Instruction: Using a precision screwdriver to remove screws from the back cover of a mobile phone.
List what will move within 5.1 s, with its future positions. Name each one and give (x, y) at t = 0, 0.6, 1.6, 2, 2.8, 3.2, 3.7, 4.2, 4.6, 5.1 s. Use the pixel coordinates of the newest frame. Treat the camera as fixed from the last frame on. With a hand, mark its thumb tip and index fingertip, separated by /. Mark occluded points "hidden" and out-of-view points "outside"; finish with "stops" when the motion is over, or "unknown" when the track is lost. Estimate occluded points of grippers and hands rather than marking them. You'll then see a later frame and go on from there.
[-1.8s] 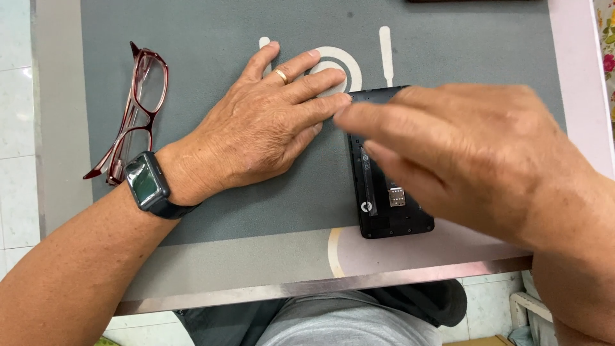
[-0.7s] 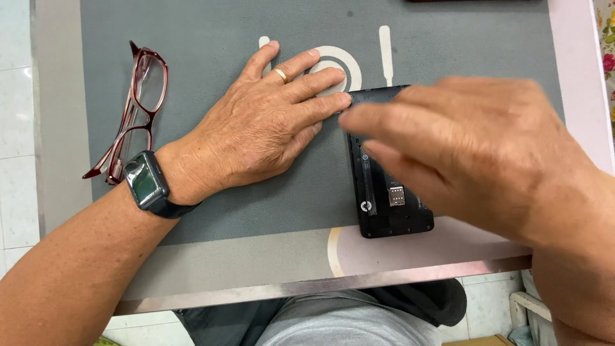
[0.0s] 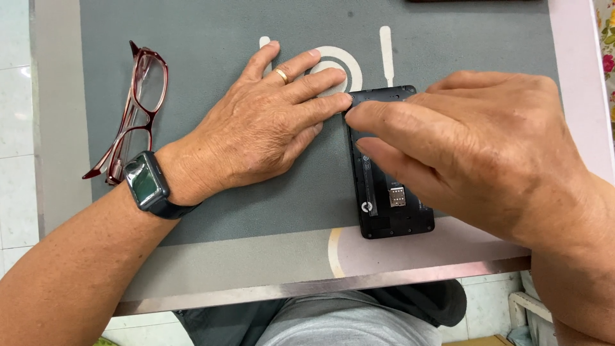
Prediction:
brass-colored precision screwdriver: hidden hidden (392, 137) (391, 139) (392, 155) (391, 149) (397, 150) (407, 155) (416, 159) hidden
right hand: (367, 122)/(367, 127) (377, 131)/(347, 136) (376, 132)/(359, 107) (393, 136)/(362, 108) (386, 154)/(366, 124) (372, 133)/(362, 131) (365, 137)/(372, 133) (367, 137)/(363, 134) (363, 128)/(346, 113) (402, 156)/(336, 155)

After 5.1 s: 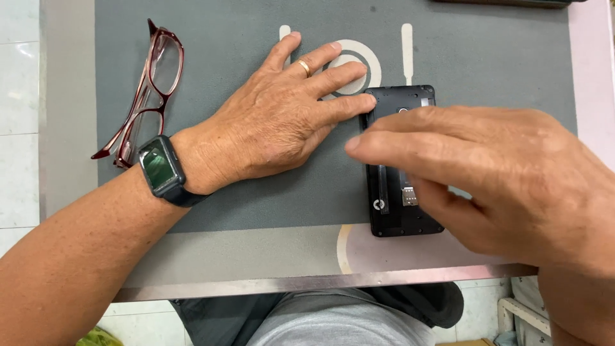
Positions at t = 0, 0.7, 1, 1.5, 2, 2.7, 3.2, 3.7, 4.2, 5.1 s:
right hand: (426, 155)/(360, 150) (390, 141)/(375, 137) (414, 141)/(368, 143) (409, 145)/(376, 137) (458, 135)/(441, 151) (419, 129)/(380, 116) (396, 127)/(390, 142) (391, 127)/(389, 141) (408, 164)/(364, 165) (393, 143)/(383, 146)

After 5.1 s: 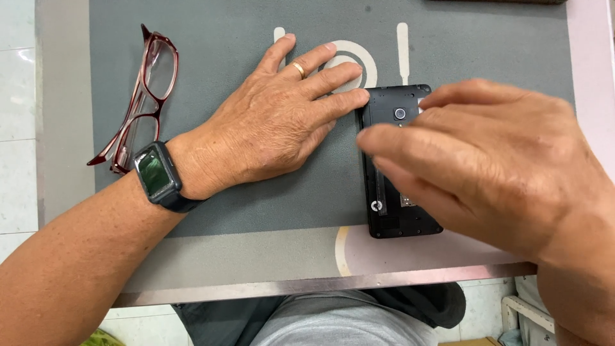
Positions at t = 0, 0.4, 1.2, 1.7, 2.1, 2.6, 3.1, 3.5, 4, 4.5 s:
brass-colored precision screwdriver: hidden hidden hidden (387, 158) (410, 147) (391, 153) hidden hidden hidden hidden
right hand: (387, 144)/(376, 147) (395, 140)/(365, 155) (410, 147)/(366, 151) (401, 145)/(372, 143) (391, 138)/(379, 128) (381, 155)/(368, 131) (404, 125)/(369, 132) (376, 151)/(362, 141) (383, 138)/(362, 147) (392, 160)/(348, 162)

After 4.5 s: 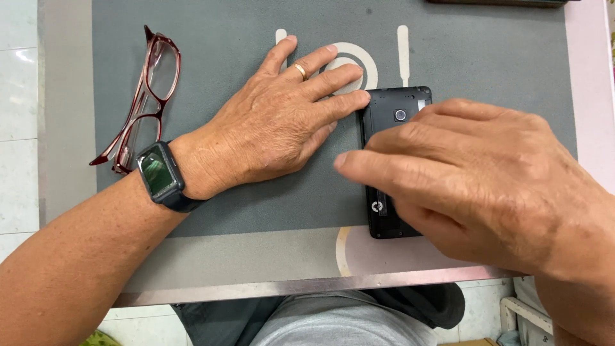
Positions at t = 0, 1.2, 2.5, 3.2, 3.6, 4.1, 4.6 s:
right hand: (393, 161)/(349, 163) (404, 143)/(416, 164) (431, 157)/(374, 150) (439, 130)/(403, 162) (434, 150)/(376, 146) (436, 140)/(379, 142) (424, 138)/(374, 141)

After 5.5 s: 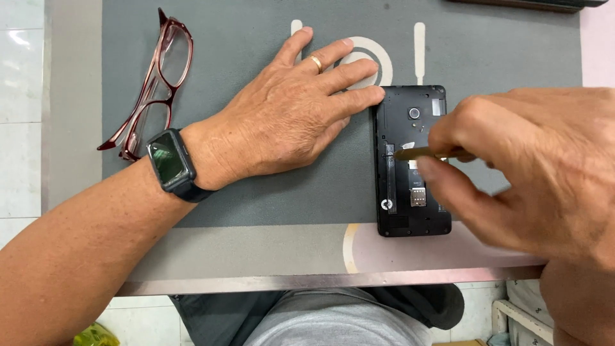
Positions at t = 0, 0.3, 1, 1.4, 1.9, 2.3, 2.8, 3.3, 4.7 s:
brass-colored precision screwdriver: (423, 153) (398, 155) (402, 153) (408, 156) (408, 153) (403, 152) (402, 153) hidden (411, 157)
right hand: (423, 149)/(447, 155) (412, 138)/(413, 119) (436, 118)/(406, 131) (462, 140)/(391, 131) (455, 128)/(401, 133) (426, 130)/(401, 117) (408, 140)/(401, 123) (403, 134)/(392, 131) (393, 152)/(387, 127)

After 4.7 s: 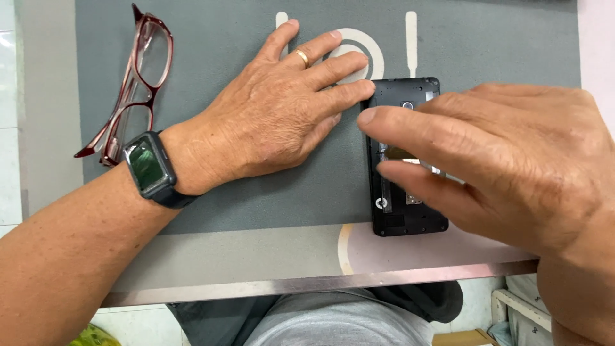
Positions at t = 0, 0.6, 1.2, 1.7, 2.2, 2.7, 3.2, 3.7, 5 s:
right hand: (382, 151)/(376, 125) (399, 165)/(361, 167) (413, 159)/(367, 151) (391, 158)/(394, 111) (403, 139)/(385, 120) (400, 133)/(378, 135) (401, 178)/(361, 177) (394, 135)/(379, 141) (413, 158)/(369, 150)

